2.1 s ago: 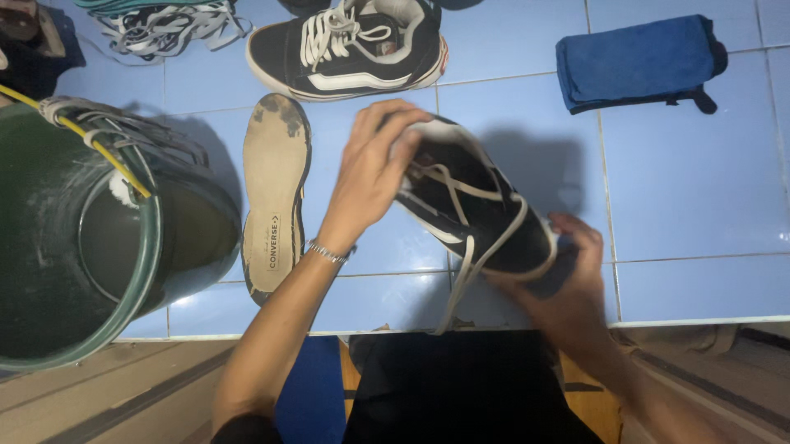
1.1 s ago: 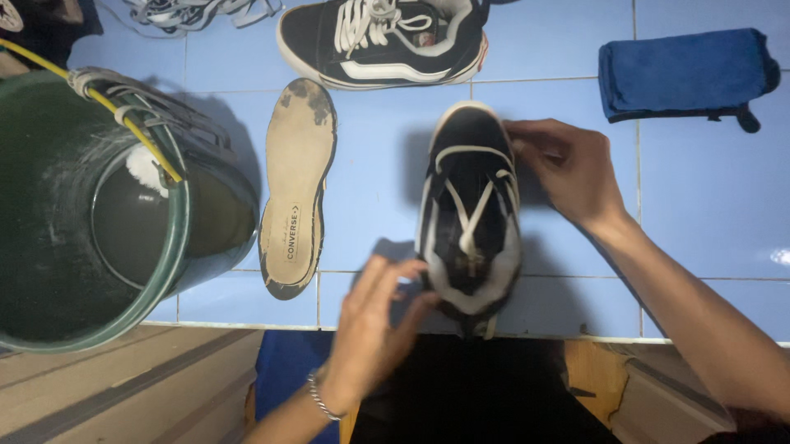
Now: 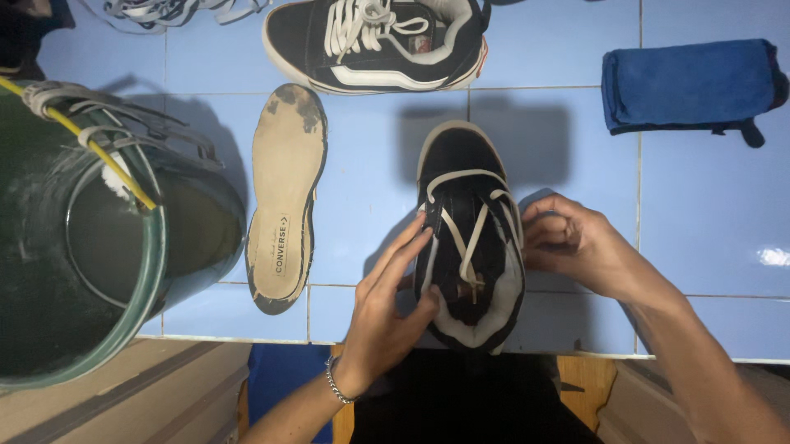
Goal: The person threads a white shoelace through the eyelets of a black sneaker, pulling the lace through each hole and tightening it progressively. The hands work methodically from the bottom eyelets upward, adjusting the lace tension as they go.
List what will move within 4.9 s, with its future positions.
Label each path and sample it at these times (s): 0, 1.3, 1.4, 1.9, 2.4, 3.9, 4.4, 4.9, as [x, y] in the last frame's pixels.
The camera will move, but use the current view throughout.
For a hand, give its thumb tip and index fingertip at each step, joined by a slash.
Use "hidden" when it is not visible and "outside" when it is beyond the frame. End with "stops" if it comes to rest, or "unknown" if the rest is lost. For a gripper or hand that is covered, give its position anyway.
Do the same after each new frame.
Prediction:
white shoelace: [469, 216] [489, 143] [490, 141] [472, 123] [459, 164] [472, 223] [478, 230] [480, 232]
left hand: [431, 285]/[433, 231] [491, 146]/[476, 154] [482, 148]/[473, 152] [425, 151]/[416, 153] [390, 139]/[395, 156] [441, 270]/[445, 216] [433, 269]/[452, 222] [435, 263]/[449, 226]
right hand: [521, 259]/[520, 227] [513, 148]/[516, 120] [510, 150]/[515, 120] [532, 75]/[524, 69] [522, 119]/[499, 137] [483, 246]/[472, 231] [484, 261]/[477, 246] [478, 266]/[473, 261]

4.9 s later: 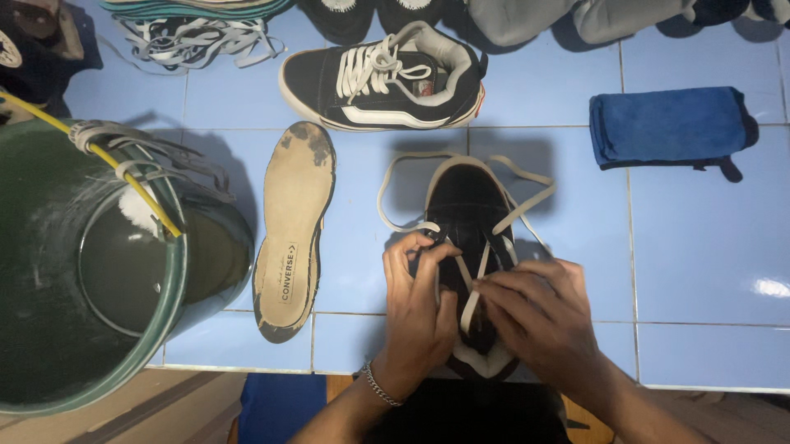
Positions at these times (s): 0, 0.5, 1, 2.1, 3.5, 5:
white shoelace: [484, 259] [482, 266] [484, 272] [484, 279] stops
left hand: [442, 289]/[455, 253] [438, 289]/[452, 255] [437, 289]/[452, 256] [434, 285]/[450, 257] [462, 279]/[469, 281] [489, 327]/[502, 324]
right hand: [483, 291]/[478, 287] [479, 310]/[473, 308] [479, 329]/[470, 326] [468, 363]/[459, 364] [490, 241]/[513, 249] [488, 238]/[505, 248]

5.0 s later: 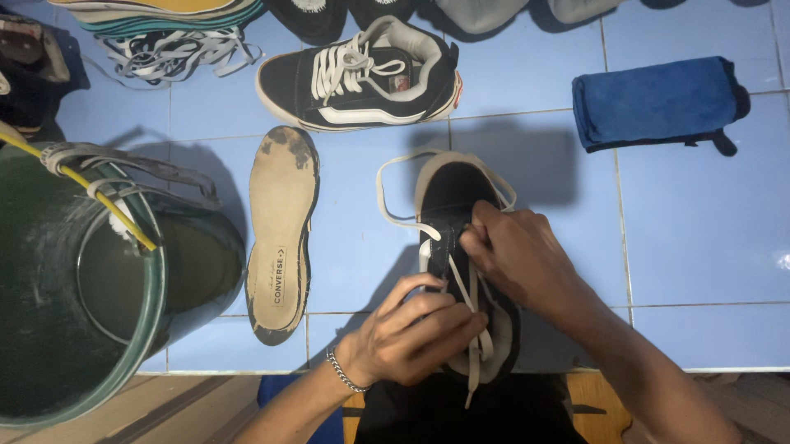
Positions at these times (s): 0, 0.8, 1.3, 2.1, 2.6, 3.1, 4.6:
white shoelace: [459, 277] [449, 279] [447, 279] [439, 272] [452, 274] [454, 273] [459, 255]
left hand: [466, 322]/[480, 318] [477, 387]/[491, 376] [483, 413]/[495, 402] [486, 416]/[498, 400] [418, 296]/[446, 282] [433, 248]/[433, 191] [435, 248]/[448, 189]
right hand: [472, 230]/[490, 240] [469, 227]/[484, 240] [466, 223]/[483, 237] [464, 217]/[481, 235] [462, 237]/[469, 224] [474, 284]/[464, 249] [482, 283]/[456, 278]

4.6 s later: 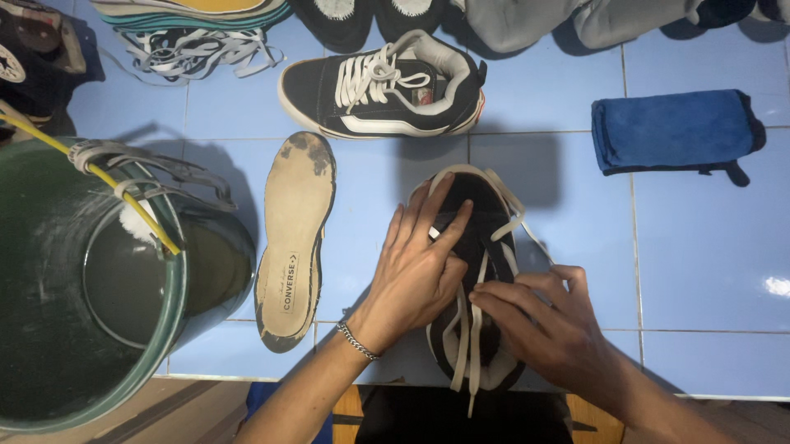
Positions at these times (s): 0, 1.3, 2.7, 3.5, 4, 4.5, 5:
white shoelace: [481, 271] [481, 282] [485, 304] [469, 283] [484, 291] [468, 268] [472, 278]
left hand: [454, 263]/[472, 204] [451, 262]/[473, 204] [484, 263]/[480, 265] [427, 267]/[456, 263] [478, 270]/[460, 281] [484, 284]/[475, 297] [486, 310]/[497, 312]
right hand: [503, 301]/[478, 295] [498, 358]/[475, 344] [503, 270]/[509, 263] [482, 254]/[514, 262] [468, 247]/[500, 261] [476, 243]/[502, 259] [475, 243]/[502, 261]

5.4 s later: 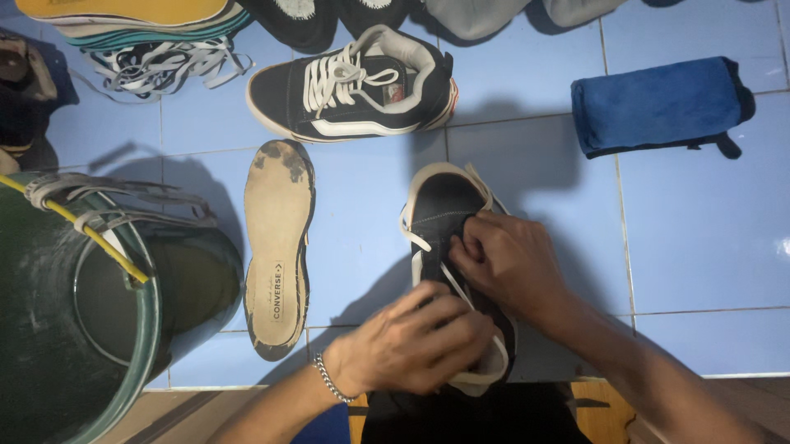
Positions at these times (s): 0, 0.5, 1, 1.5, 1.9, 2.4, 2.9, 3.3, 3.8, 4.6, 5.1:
white shoelace: [453, 280] [454, 285] [450, 285] [449, 280] [449, 275] [443, 270] [430, 261] [426, 257] [424, 256] [431, 258] [433, 260]
left hand: [478, 341]/[486, 328] [495, 371]/[500, 353] [490, 357]/[494, 353] [376, 220]/[382, 217] [396, 195]/[410, 206] [402, 214]/[402, 186] [384, 216]/[393, 189] [378, 205]/[379, 184] [338, 181]/[324, 154] [369, 200]/[360, 169] [372, 204]/[359, 155]
right hand: [456, 241]/[483, 258] [457, 241]/[481, 259] [452, 241]/[480, 261] [516, 211]/[500, 204] [522, 215]/[512, 220] [490, 142]/[489, 135] [441, 130]/[433, 109] [451, 158]/[440, 142] [492, 194]/[478, 162] [526, 161]/[508, 107] [535, 173]/[510, 133]

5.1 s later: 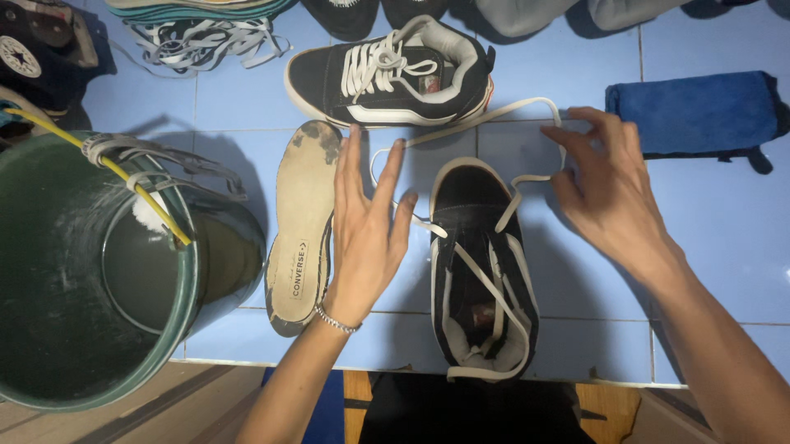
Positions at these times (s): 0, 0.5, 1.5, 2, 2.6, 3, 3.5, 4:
white shoelace: [463, 252] [480, 270] [497, 266] [470, 272] [460, 257] [461, 260] [464, 266] [465, 273]
left hand: [408, 191]/[402, 142] [475, 281]/[489, 230] [469, 298]/[478, 282] [478, 300]/[456, 250] [457, 302]/[457, 277] [450, 296]/[450, 281] [443, 295]/[446, 280] [438, 293]/[442, 282]
right hand: [570, 173]/[548, 132] [503, 246]/[491, 229] [506, 256]/[502, 265] [480, 264]/[485, 262] [465, 266]/[477, 267] [473, 274]/[484, 275] [476, 291]/[484, 295] [477, 314]/[486, 314]

